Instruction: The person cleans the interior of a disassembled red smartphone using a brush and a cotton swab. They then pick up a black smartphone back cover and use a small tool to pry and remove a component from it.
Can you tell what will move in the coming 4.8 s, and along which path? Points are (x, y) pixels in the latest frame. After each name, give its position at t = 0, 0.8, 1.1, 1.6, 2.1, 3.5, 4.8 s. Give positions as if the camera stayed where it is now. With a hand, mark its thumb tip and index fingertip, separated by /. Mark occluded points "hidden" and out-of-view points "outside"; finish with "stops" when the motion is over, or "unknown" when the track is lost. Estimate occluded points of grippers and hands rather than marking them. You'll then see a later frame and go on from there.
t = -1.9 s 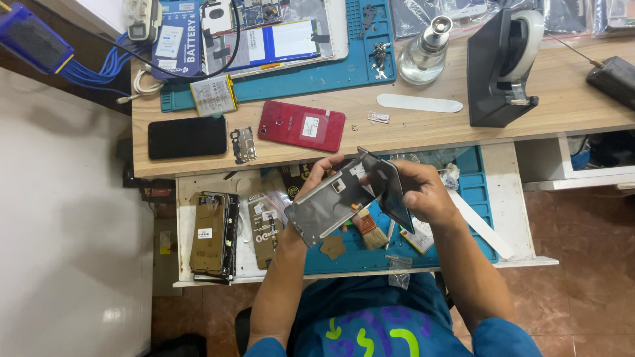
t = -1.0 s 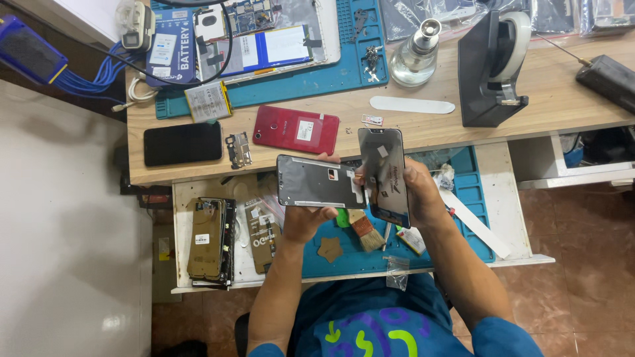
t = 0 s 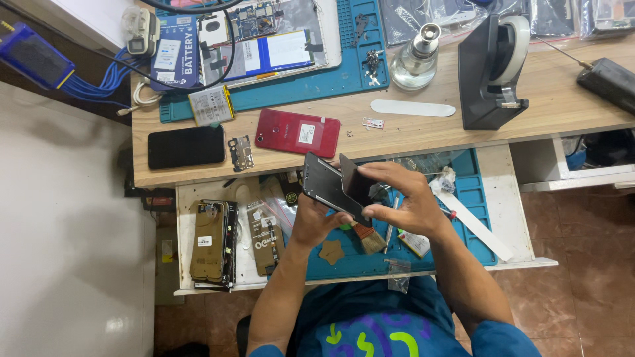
disassembled smartphone chassis: (329, 187) (337, 186) (343, 186) (339, 186) (327, 185) (360, 192) (361, 197)
black phone display panel: (357, 183) (347, 184) (350, 185) (345, 184) (327, 180) hidden hidden
left hand: (355, 222)/(342, 169) (371, 224)/(356, 181) (373, 226)/(351, 168) (370, 228)/(346, 168) (347, 205)/(330, 170) (351, 198)/(361, 192) (351, 201)/(361, 194)
right hand: (362, 215)/(362, 176) (353, 218)/(354, 174) (350, 220)/(349, 178) (351, 215)/(347, 182) (344, 223)/(340, 194) (357, 186)/(356, 150) (356, 190)/(359, 163)

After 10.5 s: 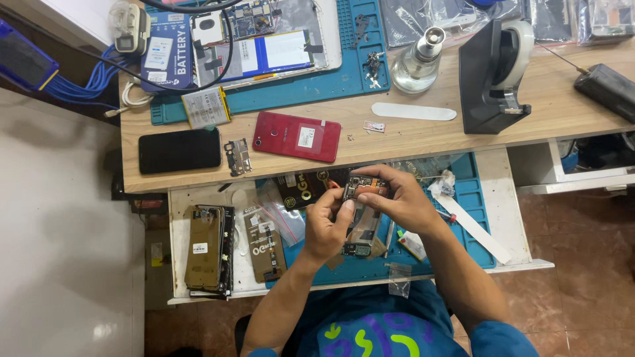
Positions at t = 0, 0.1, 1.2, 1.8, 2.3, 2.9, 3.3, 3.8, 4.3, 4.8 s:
right hand: (358, 201)/(355, 178) (362, 204)/(358, 177) (361, 206)/(369, 168) (356, 209)/(355, 179) (359, 207)/(359, 176) (357, 208)/(358, 179) (356, 210)/(358, 181) (360, 198)/(367, 169) (353, 203)/(354, 203) (356, 201)/(356, 201)

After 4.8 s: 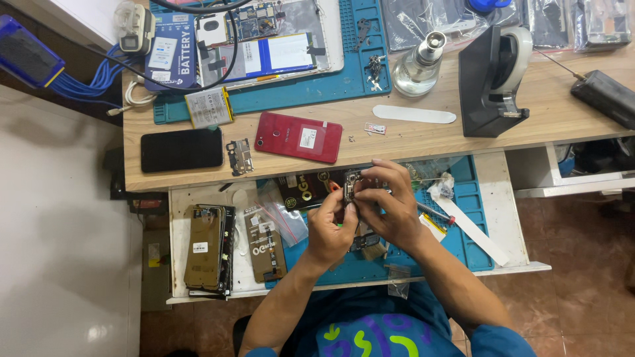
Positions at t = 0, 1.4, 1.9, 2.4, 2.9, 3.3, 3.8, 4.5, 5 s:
left hand: (352, 209)/(359, 196) (350, 205)/(359, 200) (351, 199)/(362, 197) (350, 204)/(360, 200) (348, 203)/(358, 205) (348, 206)/(356, 211) (348, 212)/(360, 212) (346, 208)/(354, 215) (352, 211)/(364, 207)
right hand: (357, 201)/(357, 201) (357, 206)/(367, 165) (365, 202)/(367, 171) (366, 203)/(366, 173) (362, 207)/(366, 172) (356, 210)/(366, 172) (358, 213)/(369, 174) (358, 214)/(365, 173) (360, 204)/(370, 161)

